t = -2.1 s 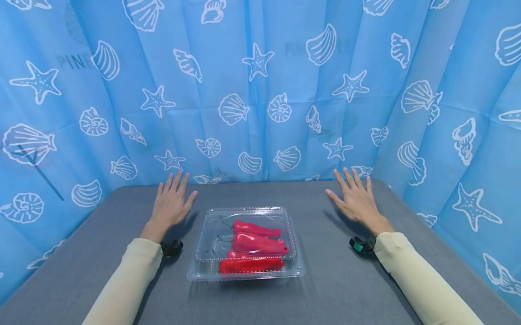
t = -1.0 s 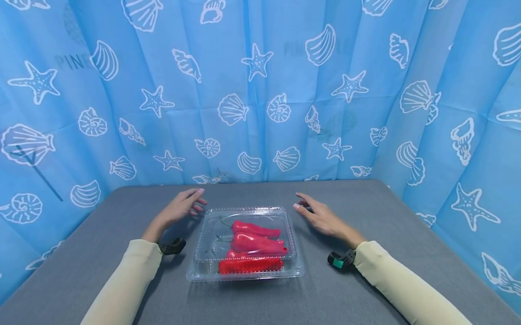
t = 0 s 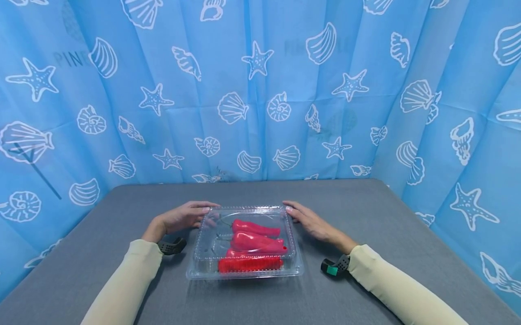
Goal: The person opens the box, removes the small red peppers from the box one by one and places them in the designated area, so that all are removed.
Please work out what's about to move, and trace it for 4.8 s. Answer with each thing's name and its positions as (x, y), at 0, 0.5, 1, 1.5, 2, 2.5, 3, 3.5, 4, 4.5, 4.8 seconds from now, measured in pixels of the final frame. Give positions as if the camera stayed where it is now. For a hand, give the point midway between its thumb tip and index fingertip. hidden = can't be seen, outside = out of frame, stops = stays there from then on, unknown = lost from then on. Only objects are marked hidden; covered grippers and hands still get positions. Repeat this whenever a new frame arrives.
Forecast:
clear plastic clamshell box: (245, 244) (250, 239) (258, 235) (259, 236) (262, 237) (262, 237) (258, 235) (245, 226) (243, 213) (249, 210) (252, 212)
small red pepper: (256, 242) (262, 238) (268, 234) (269, 235) (271, 235) (271, 234) (269, 232) (258, 228) (253, 211) (254, 207) (257, 208)
small red pepper: (248, 265) (253, 258) (261, 253) (262, 254) (266, 255) (265, 255) (262, 253) (249, 245) (248, 228) (254, 220) (260, 222)
left hand: (220, 209) (228, 209) (232, 206) (228, 210) (230, 221) (232, 218) (233, 211) (225, 202) (215, 194) (218, 196) (225, 203)

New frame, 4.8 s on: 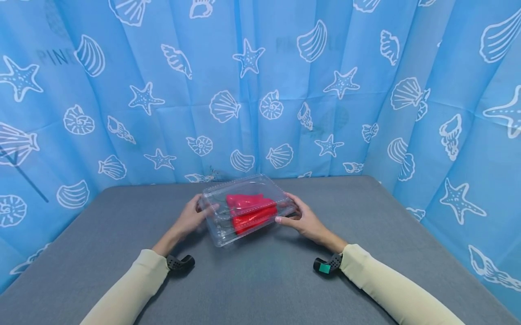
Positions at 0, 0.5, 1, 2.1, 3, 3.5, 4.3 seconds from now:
clear plastic clamshell box: (246, 211) (247, 212) (247, 212) (247, 213) (247, 212) (247, 219) (250, 229)
small red pepper: (251, 207) (252, 208) (252, 208) (252, 208) (253, 209) (258, 213) (260, 226)
small red pepper: (254, 221) (256, 223) (257, 223) (257, 223) (257, 224) (258, 230) (254, 245)
left hand: (218, 202) (221, 203) (222, 204) (223, 207) (222, 206) (225, 210) (226, 216)
right hand: (285, 206) (285, 207) (285, 207) (289, 201) (292, 199) (294, 189) (287, 191)

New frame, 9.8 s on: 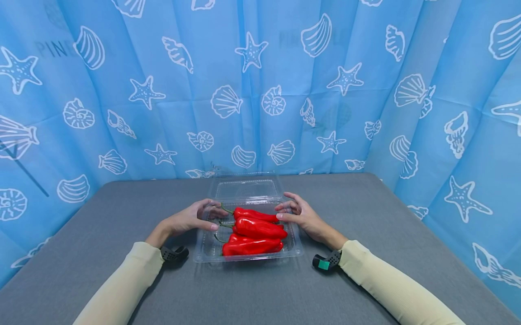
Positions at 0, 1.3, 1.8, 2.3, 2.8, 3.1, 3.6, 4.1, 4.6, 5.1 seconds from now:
right hand: (286, 203) (287, 196) (266, 223) (261, 246) (262, 250) (262, 248) (262, 242) (265, 225) (263, 228) (263, 230)

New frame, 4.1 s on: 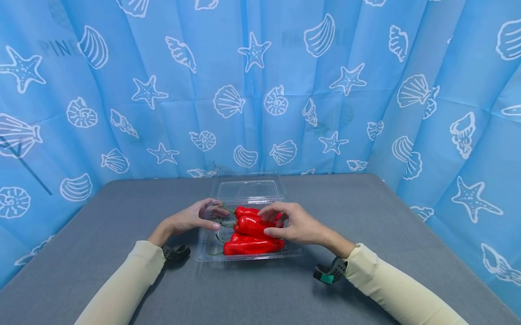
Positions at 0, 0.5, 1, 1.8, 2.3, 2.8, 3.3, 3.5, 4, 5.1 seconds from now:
small red pepper: (259, 227) (261, 230) (262, 230) (263, 216) (274, 200) (284, 190) (297, 187) (301, 188) (304, 196) (307, 201)
right hand: (267, 225) (265, 228) (265, 230) (267, 216) (276, 198) (287, 184) (300, 178) (303, 179) (305, 191) (307, 196)

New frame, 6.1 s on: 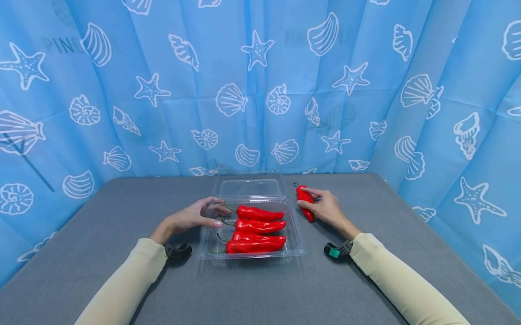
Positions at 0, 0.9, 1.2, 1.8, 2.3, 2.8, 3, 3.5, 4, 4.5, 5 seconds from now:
right hand: (307, 196) (306, 189) (293, 192) (268, 224) (262, 240) (261, 238) (262, 238) (262, 238) (260, 238) (261, 237) (260, 241)

